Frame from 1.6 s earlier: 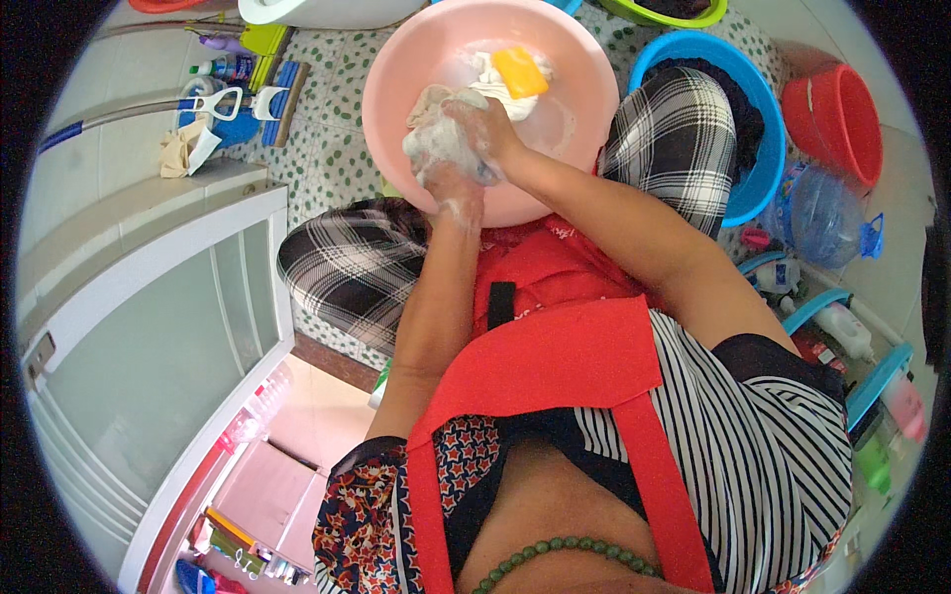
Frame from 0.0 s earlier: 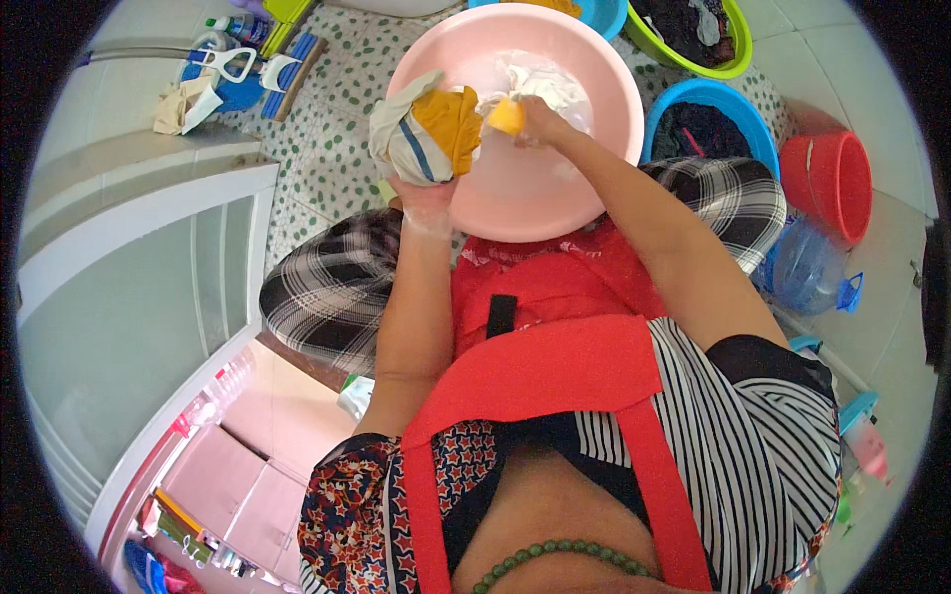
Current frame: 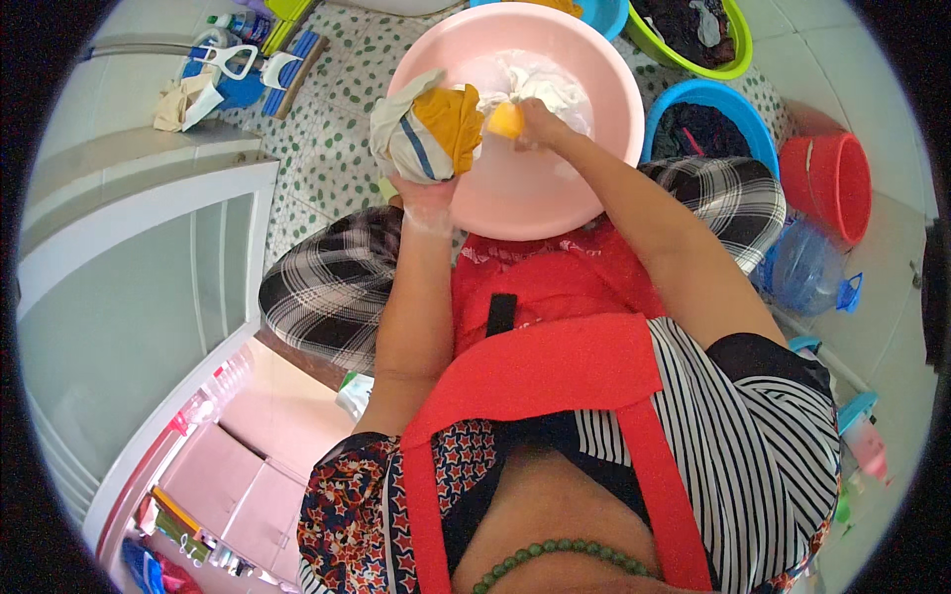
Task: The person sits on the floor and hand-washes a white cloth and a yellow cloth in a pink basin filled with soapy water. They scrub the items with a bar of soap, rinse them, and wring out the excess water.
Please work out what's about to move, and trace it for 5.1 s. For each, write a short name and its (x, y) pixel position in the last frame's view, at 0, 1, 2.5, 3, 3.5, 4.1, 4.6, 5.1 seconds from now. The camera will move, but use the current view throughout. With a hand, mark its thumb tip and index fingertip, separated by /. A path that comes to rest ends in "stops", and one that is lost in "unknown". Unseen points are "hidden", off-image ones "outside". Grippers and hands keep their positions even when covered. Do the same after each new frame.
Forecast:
yellow bar of soap: (505, 120) (580, 126) (580, 156) (559, 176) (543, 153) (738, 79) (784, 9) outside
white printed shirt with yellow trim: (425, 131) (414, 131) (497, 166) (497, 167) (491, 158) (530, 176) (511, 143) (477, 175)
left hand: (382, 126)/(428, 90) (366, 133)/(408, 88) (434, 138)/(461, 132) (434, 122)/(482, 118) (440, 97)/(498, 96) (433, 96)/(419, 56) (376, 99)/(399, 78) (455, 113)/(471, 78)
right hand: (512, 150)/(513, 110) (582, 159)/(541, 126) (571, 171)/(552, 137) (539, 206)/(539, 149) (538, 192)/(526, 131) unknown

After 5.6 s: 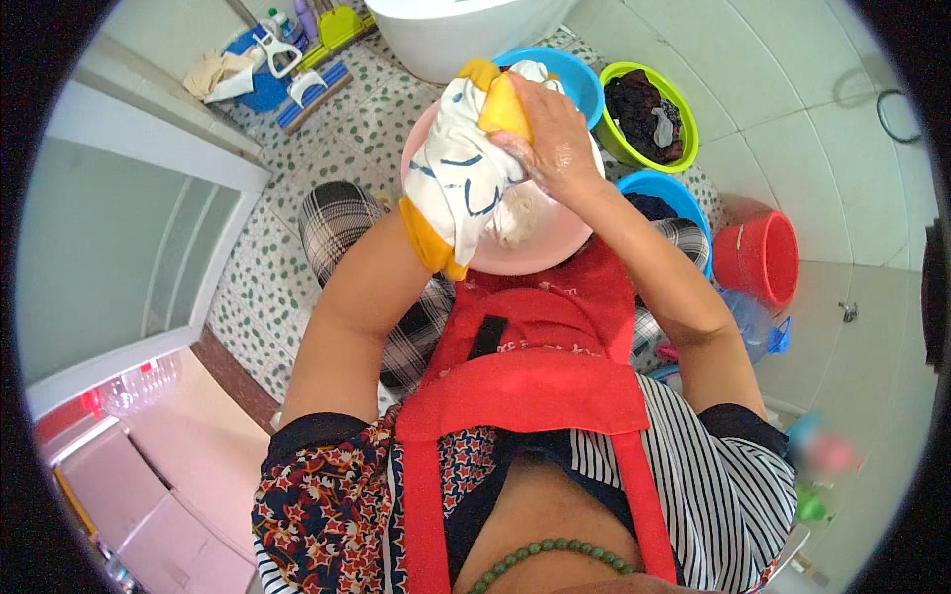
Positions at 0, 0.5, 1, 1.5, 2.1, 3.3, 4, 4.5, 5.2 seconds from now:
yellow bar of soap: (505, 108) (513, 112) (493, 76) (476, 77) (534, 59) (522, 74) (465, 98) (432, 161) (472, 120)
white printed shirt with yellow trim: (458, 171) (460, 168) (473, 167) (490, 181) (467, 141) (465, 146) (459, 193) (485, 112) (455, 189)
left hand: (508, 112)/(516, 98) (503, 112)/(513, 99) (516, 108)/(527, 96) (525, 107)/(537, 97) (480, 93)/(497, 83) (482, 79)/(503, 75) (489, 94)/(494, 84) stops
right hand: (492, 135)/(518, 76) (490, 139)/(521, 81) (481, 97)/(482, 63) (476, 103)/(465, 64) (502, 81)/(519, 43) (496, 88)/(524, 50) (450, 133)/(449, 87) (430, 187)/(413, 149) (453, 152)/(459, 105)

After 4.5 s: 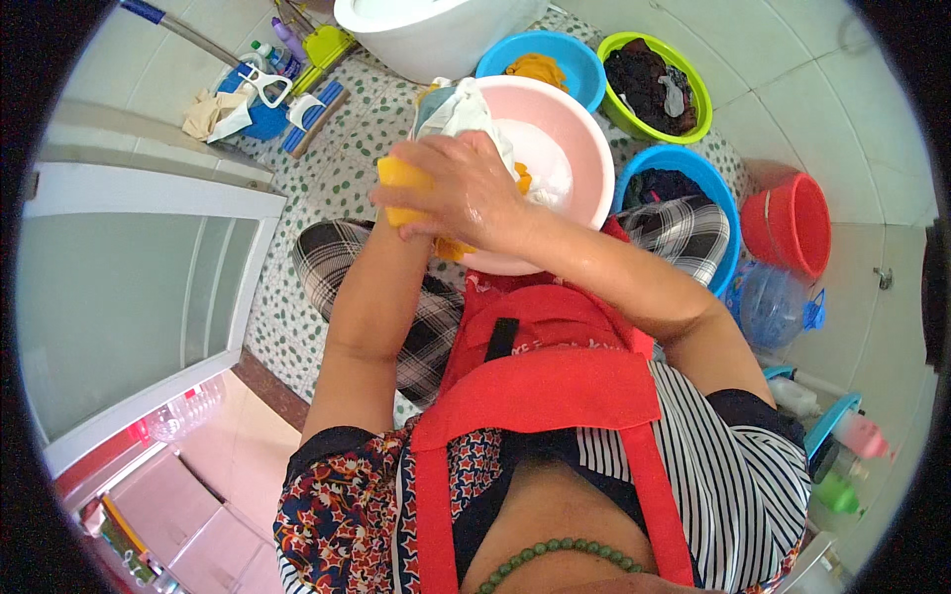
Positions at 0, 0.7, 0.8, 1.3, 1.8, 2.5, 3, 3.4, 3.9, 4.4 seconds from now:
yellow bar of soap: (404, 190) (441, 137) (455, 106) (462, 104) (466, 115) (472, 129) (520, 127) (493, 104) (485, 69) (436, 173)
white printed shirt with yellow trim: (464, 119) (446, 204) (448, 187) (452, 176) (477, 175) (493, 210) (446, 116) (467, 164) (464, 150) (471, 110)
left hand: (462, 104)/(470, 91) (461, 104)/(470, 94) (462, 103)/(471, 92) (464, 102)/(473, 93) (488, 115)/(495, 104) (468, 105)/(493, 97) (419, 67)/(472, 51) (508, 113)/(507, 77) (532, 120)/(526, 80) (507, 118)/(508, 77)
right hand: (409, 216)/(382, 183) (429, 174)/(423, 126) (437, 145)/(437, 95) (452, 122)/(450, 64) (500, 99)/(526, 72) (449, 153)/(464, 110) (507, 106)/(545, 51) (471, 108)/(491, 56) (483, 89)/(493, 47) (422, 212)/(409, 178)

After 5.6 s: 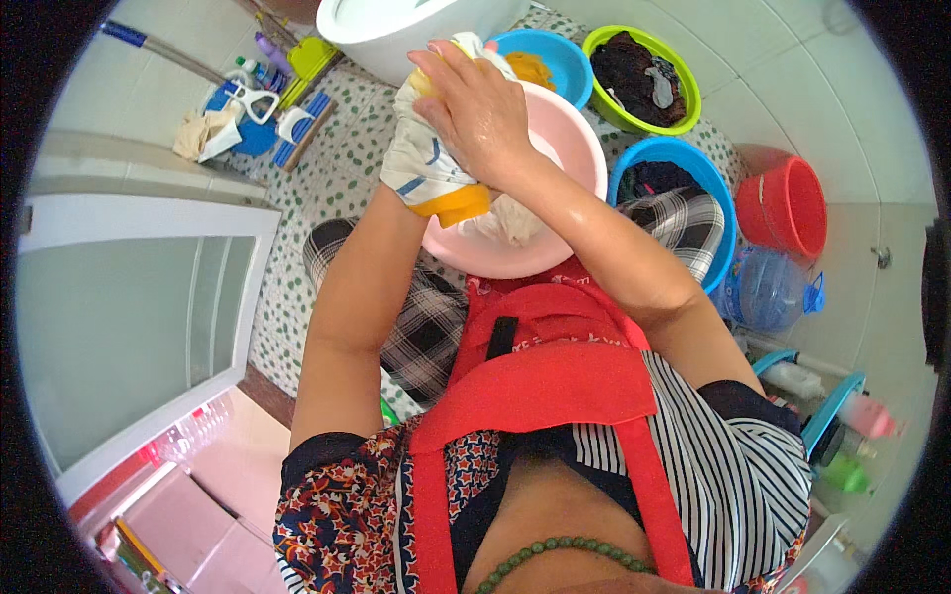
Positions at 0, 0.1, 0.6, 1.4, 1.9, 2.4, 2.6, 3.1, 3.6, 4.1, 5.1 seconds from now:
yellow bar of soap: (425, 85) (412, 109) (468, 99) (434, 85) (525, 130) (578, 40) (480, 35) (474, 72) (531, 101) (528, 93) (520, 77)
white printed shirt with yellow trim: (426, 151) (421, 162) (423, 117) (456, 177) (436, 128) (453, 116) (464, 132) (441, 154) (472, 151) (479, 155) (458, 139)
left hand: (447, 75)/(474, 57) (442, 67)/(473, 50) (435, 63)/(466, 38) (473, 106)/(474, 84) (446, 61)/(463, 51) (452, 84)/(468, 74) (457, 73)/(475, 62) (493, 95)/(489, 81) (480, 90)/(505, 86) (488, 102)/(510, 91) (447, 95)/(472, 82)
right hand: (428, 103)/(422, 59) (412, 139)/(397, 93) (440, 115)/(471, 68) (435, 91)/(428, 61) (510, 123)/(519, 82) (541, 25)/outside (452, 51)/(459, 3) (456, 93)/(465, 55) (516, 93)/(524, 84) (541, 59)/(537, 55) (488, 84)/(512, 58)

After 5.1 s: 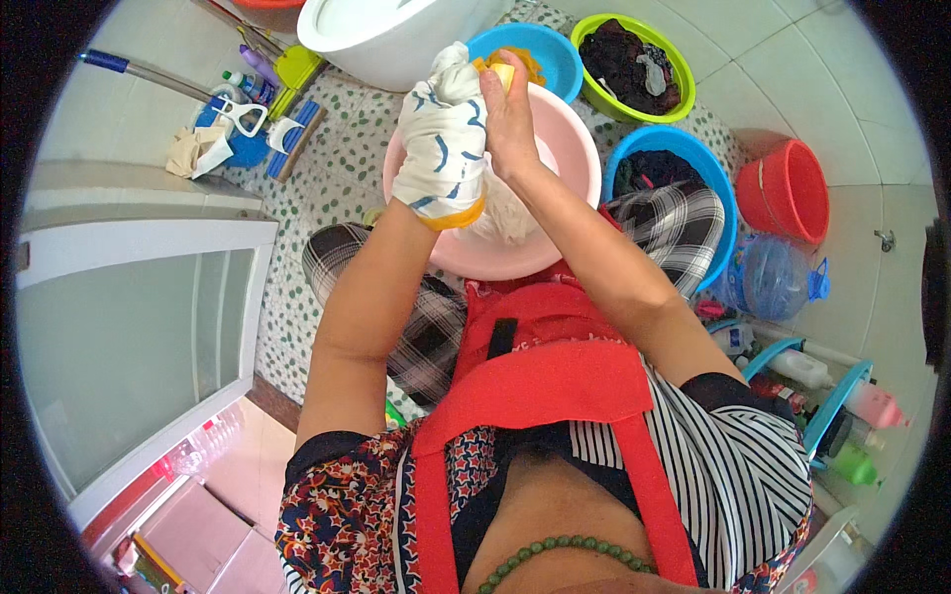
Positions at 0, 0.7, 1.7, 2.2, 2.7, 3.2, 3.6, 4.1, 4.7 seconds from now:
yellow bar of soap: (501, 77) (441, 55) (413, 139) (413, 123) (436, 102) (457, 124) (491, 89) (510, 80) (470, 96)
white printed shirt with yellow trim: (443, 146) (434, 164) (424, 118) (431, 180) (421, 158) (423, 161) (440, 146) (459, 163) (421, 145)
left hand: (428, 102)/(453, 86) (432, 110)/(450, 98) (457, 104)/(464, 83) (414, 114)/(444, 93) (403, 85)/(442, 68) (422, 94)/(456, 85) (438, 69)/(474, 63) (462, 79)/(497, 73) (419, 64)/(461, 55)
right hand: (468, 88)/(491, 59) (438, 68)/(444, 26) (414, 173)/(390, 129) (413, 144)/(395, 108) (427, 133)/(425, 65) (448, 132)/(462, 85) (486, 79)/(509, 51) (503, 75)/(523, 46) (477, 96)/(485, 58)

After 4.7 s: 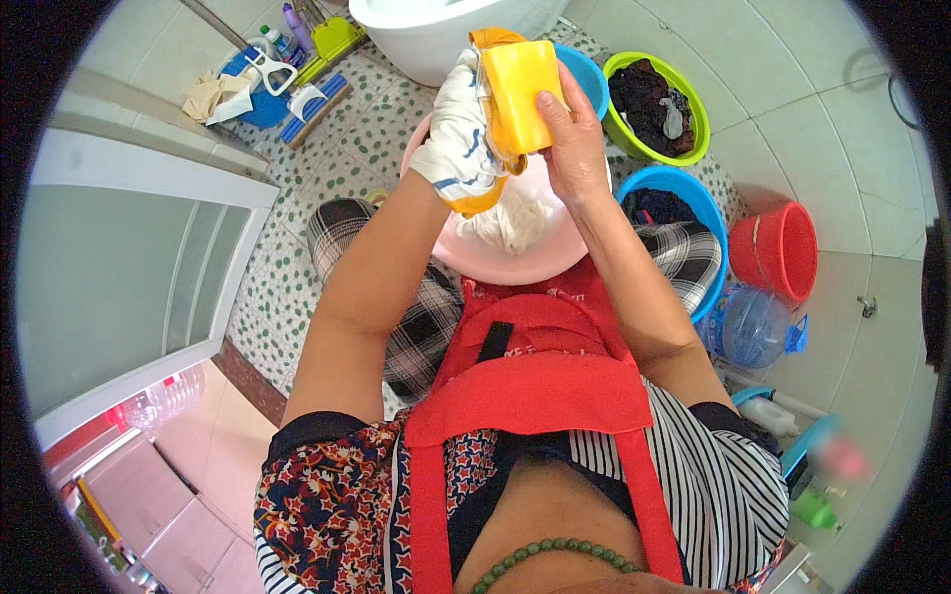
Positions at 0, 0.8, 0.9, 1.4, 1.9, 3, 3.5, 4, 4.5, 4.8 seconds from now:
yellow bar of soap: (522, 95) (480, 184) (531, 171) (535, 98) (538, 11) (483, 33) (456, 36) (464, 67) (490, 100) (463, 48)
white printed shirt with yellow trim: (461, 131) (481, 106) (488, 103) (543, 179) (594, 87) (434, 96) (440, 94) (500, 104) (471, 109) (436, 116)
left hand: (479, 54)/(520, 56) (503, 73)/(525, 72) (536, 80)/(528, 68) (572, 208)/(566, 180) (488, 100)/(514, 90) outside (417, 31)/(460, 19) (426, 23)/(482, 25) (456, 31)/(511, 20) (438, 36)/(474, 28)
right hand: (530, 97)/(542, 64) (469, 198)/(504, 142) (501, 185)/(542, 137) (598, 128)/(579, 114) (497, 77)/(488, 17) (475, 30)/outside (441, 122)/(460, 52) (564, 77)/(555, 57) (473, 28)/(478, 21) (425, 86)/(437, 76)

